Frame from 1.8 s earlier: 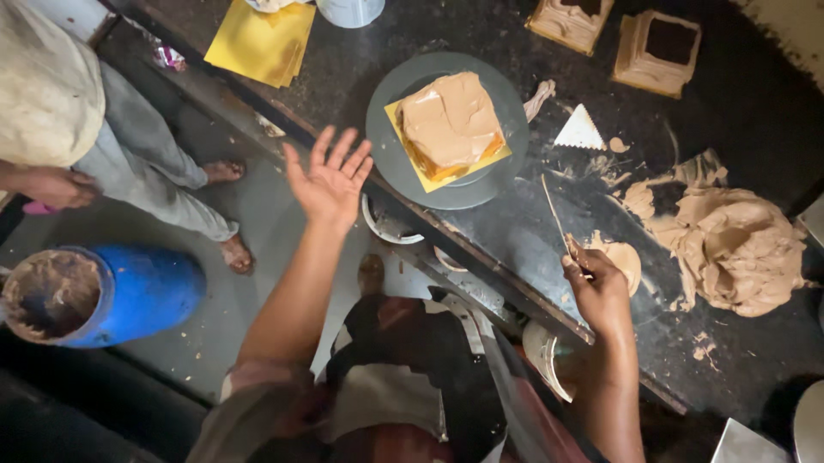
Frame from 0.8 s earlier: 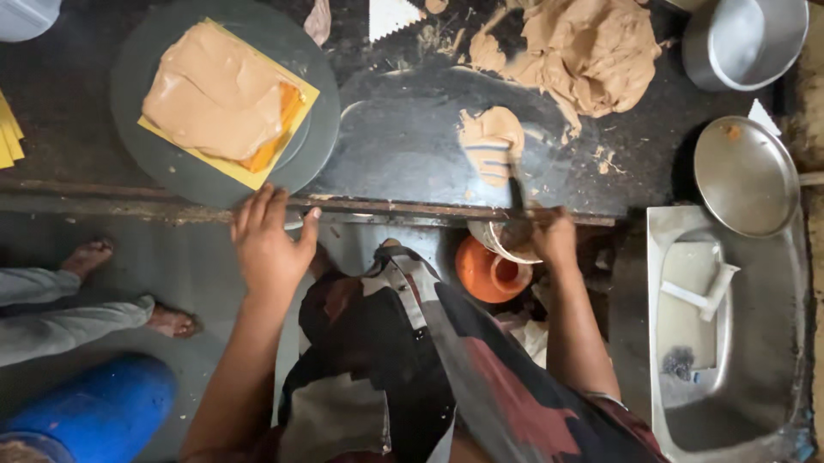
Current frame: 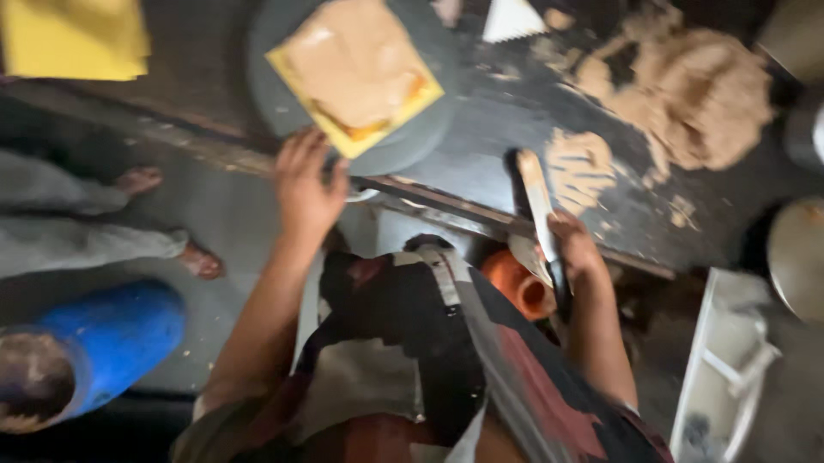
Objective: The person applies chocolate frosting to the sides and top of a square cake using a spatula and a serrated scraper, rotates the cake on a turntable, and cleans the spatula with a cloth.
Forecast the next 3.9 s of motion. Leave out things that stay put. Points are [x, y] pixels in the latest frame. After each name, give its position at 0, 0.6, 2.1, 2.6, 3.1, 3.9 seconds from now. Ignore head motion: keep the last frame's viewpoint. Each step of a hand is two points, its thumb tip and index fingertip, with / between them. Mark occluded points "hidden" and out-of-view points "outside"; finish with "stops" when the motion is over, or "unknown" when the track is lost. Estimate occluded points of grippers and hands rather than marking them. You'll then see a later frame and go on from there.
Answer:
metal icing spatula with black handle: [545, 231] [524, 161] outside [313, 22] [325, 3] outside
round grey cake turntable: [353, 75] [313, 43] [330, 64] [338, 70] stops
square frosted cake on yellow board: [354, 68] [319, 50] [333, 69] [339, 72] stops
left hand: [341, 162]/[327, 137] [267, 125]/[253, 97] [333, 139]/[262, 76] [321, 149]/[261, 72] stops
right hand: [550, 218]/[542, 220] [537, 147]/[517, 151] [281, 57]/[290, 61] [302, 93]/[302, 90] [308, 67]/[314, 59] [300, 37]/[303, 39]

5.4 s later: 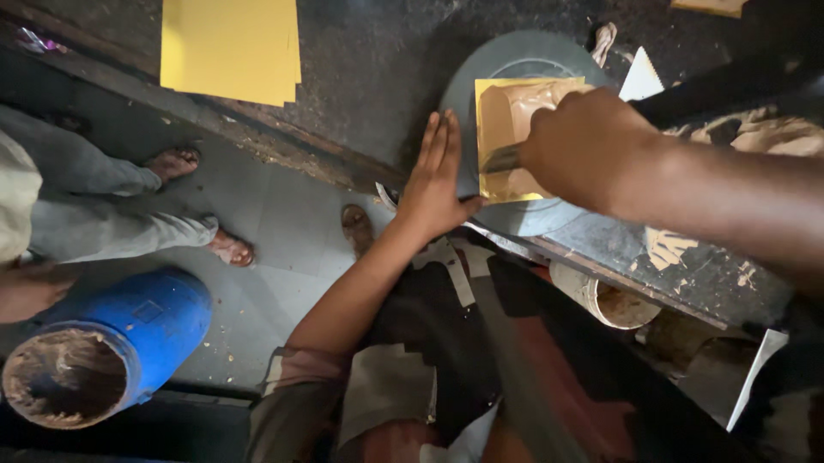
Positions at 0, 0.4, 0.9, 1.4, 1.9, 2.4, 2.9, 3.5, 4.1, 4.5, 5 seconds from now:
metal icing spatula with black handle: [612, 122] [609, 148] [700, 121] [568, 283] [595, 275] [603, 271] [631, 282] [612, 256] [614, 200] [582, 175] [606, 196]
round grey cake turntable: [528, 134] [534, 141] [589, 174] [650, 225] [603, 221] [611, 210] [613, 203] [570, 209] [541, 210] stops
square frosted cake on yellow board: [530, 136] [539, 143] [597, 177] [658, 227] [607, 221] [616, 208] [618, 202] [571, 205] [546, 212] [533, 208] [539, 206]
left hand: [480, 202]/[451, 117] [476, 206]/[451, 118] [474, 218]/[476, 196] [515, 261]/[507, 235] [486, 252]/[478, 225] [492, 240]/[483, 211] [490, 238]/[482, 209] [477, 235]/[437, 174] [479, 249]/[444, 181] [488, 256]/[453, 182] [483, 254]/[453, 176]
right hand: [564, 164]/[568, 161] [567, 197]/[564, 187] [709, 152]/[695, 120] [572, 285]/[575, 277] [596, 277]/[589, 257] [614, 287]/[616, 282] [629, 295]/[633, 285] [623, 282]/[605, 274] [615, 212]/[605, 189] [565, 231]/[559, 212] [577, 268]/[553, 241]

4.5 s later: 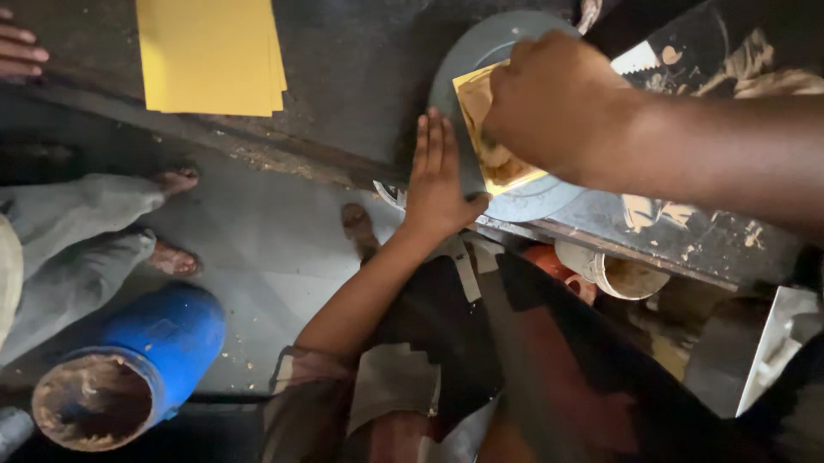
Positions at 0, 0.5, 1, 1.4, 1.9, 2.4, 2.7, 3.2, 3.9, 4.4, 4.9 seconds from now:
metal icing spatula with black handle: [566, 77] [593, 96] [543, 35] [561, 67] [602, 124] [621, 74] [606, 120] [576, 102] [602, 112] [597, 24] [690, 136]
round grey cake turntable: [518, 116] [521, 114] [522, 118] [518, 115] [518, 123] [526, 142] [519, 134] [505, 131] [504, 126] [513, 128] [517, 151]
square frosted cake on yellow board: [518, 118] [523, 114] [530, 122] [522, 123] [522, 122] [530, 141] [524, 126] [510, 128] [514, 122] [525, 124] [531, 148]
left hand: [486, 197]/[442, 120] [480, 195]/[441, 114] [482, 198]/[444, 116] [478, 197]/[446, 113] [473, 196]/[439, 108] [465, 199]/[432, 109] [450, 187]/[425, 146] [425, 137]/[414, 111] [479, 198]/[419, 123] [349, 117]/[271, 37] [404, 152]/[378, 116]
right hand: [554, 141]/[547, 123] [569, 178]/[544, 155] [547, 56]/[546, 49] [552, 95]/[547, 92] [560, 173]/[540, 159] [579, 119]/[563, 87] [566, 181]/[556, 163] [574, 165]/[560, 155] [560, 159]/[557, 148] [599, 24]/[611, 22] [694, 187]/[703, 162]

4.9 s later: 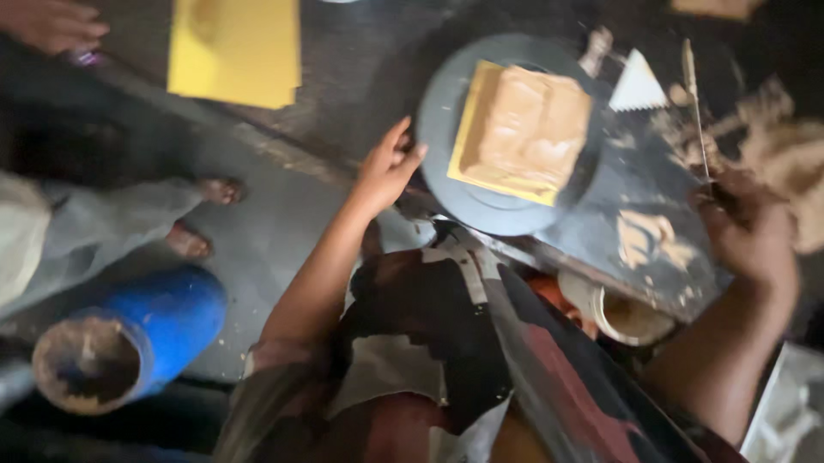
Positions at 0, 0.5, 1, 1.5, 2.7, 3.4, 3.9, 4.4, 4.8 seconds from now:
metal icing spatula with black handle: [703, 154] [592, 276] [590, 241] [642, 208] [634, 239] [716, 296] [615, 248] [636, 236] [605, 293]
round grey cake turntable: [512, 134] [556, 163] [533, 140] [513, 142] [513, 126] [497, 119] [494, 123] [497, 119] [491, 117]
square frosted cake on yellow board: [525, 131] [563, 163] [540, 139] [520, 139] [522, 121] [504, 117] stops
left hand: [423, 148]/[405, 113] [428, 198]/[410, 157] [407, 168]/[393, 135] [400, 169]/[388, 140] [413, 153]/[400, 117] [404, 146]/[394, 112] [410, 145]/[396, 112] [417, 148]/[407, 111] [415, 141]/[402, 108]
right hand: [706, 205]/[716, 181] [589, 293]/[604, 277] [598, 248]/[604, 230] [640, 227]/[651, 203] [624, 246]/[617, 247] [689, 302]/[698, 284] [616, 277]/[622, 255] [634, 244]/[616, 251] [605, 297]/[606, 273]

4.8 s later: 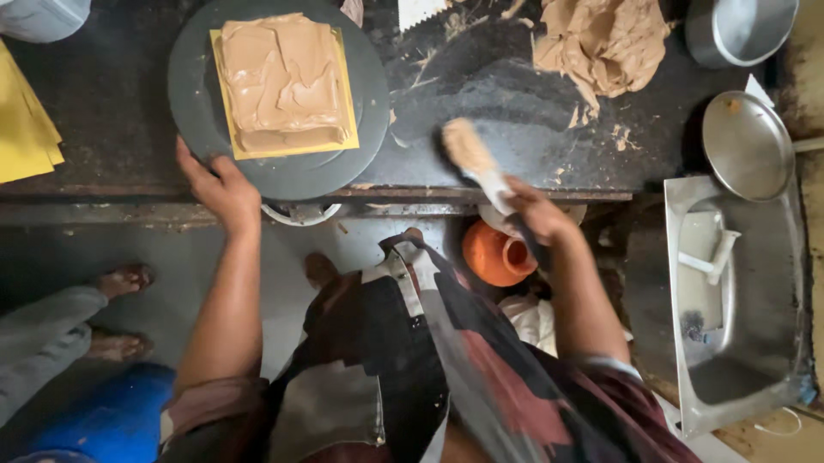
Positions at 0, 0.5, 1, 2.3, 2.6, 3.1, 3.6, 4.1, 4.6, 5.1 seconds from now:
metal icing spatula with black handle: [500, 195] [508, 186] [496, 181] [516, 193] [518, 201] [532, 169] [558, 154] [459, 148] [463, 91] [454, 101]
round grey cake turntable: [278, 94] [269, 93] [282, 125] [282, 125] [282, 125] [282, 125] [282, 125] [282, 125] [282, 125] [363, 103]
square frosted cake on yellow board: [283, 84] [275, 83] [281, 114] [281, 114] [281, 114] [281, 114] [281, 114] [281, 114] [281, 114] [370, 94]
left hand: [213, 160]/[177, 135] [208, 161]/[172, 131] [459, 253]/[447, 217] [506, 224]/[479, 218] [516, 229]/[486, 217] [526, 202]/[506, 206] [548, 203]/[529, 196] [448, 201]/[422, 180] [415, 176]/[404, 167] [374, 177]/[327, 159]
right hand: [500, 200]/[492, 177] [505, 179]/[500, 198] [489, 202]/[482, 201] [548, 216]/[548, 200] [572, 225]/[601, 193] [585, 205]/[580, 180] [552, 180]/[553, 180] [663, 91]/[695, 68] [465, 112]/[471, 72] [415, 125]/[419, 119]

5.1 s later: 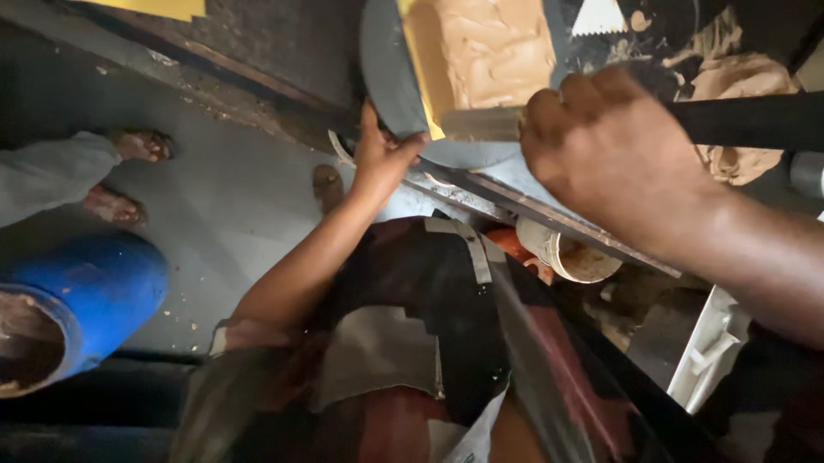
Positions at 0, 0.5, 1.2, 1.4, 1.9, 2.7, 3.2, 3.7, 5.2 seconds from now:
metal icing spatula with black handle: [618, 122] [594, 98] [571, 42] outside [561, 18] [586, 18] [578, 63] [587, 44] [578, 42]
round grey cake turntable: [463, 58] [478, 58] [455, 38] [457, 42] [455, 40] [468, 44] [472, 40] [472, 41] [446, 31]
square frosted cake on yellow board: [483, 54] [493, 55] [469, 42] [475, 47] [470, 44] [484, 47] [489, 34] [483, 38] [456, 36]
left hand: [424, 137]/[381, 90] [455, 147]/[411, 89] [452, 142]/[417, 88] [452, 145]/[418, 91] [452, 144]/[421, 90] [452, 140]/[416, 86] [440, 128]/[409, 82] [428, 80]/[404, 41] [461, 149]/[413, 51]
right hand: [559, 121]/[564, 117] [551, 114]/[556, 112] [531, 57]/[531, 65] [552, 1]/[555, 4] [542, 39]/[547, 43] [536, 44]/[545, 45] [541, 87]/[546, 81] [550, 86]/[551, 79] [542, 69]/[541, 62]

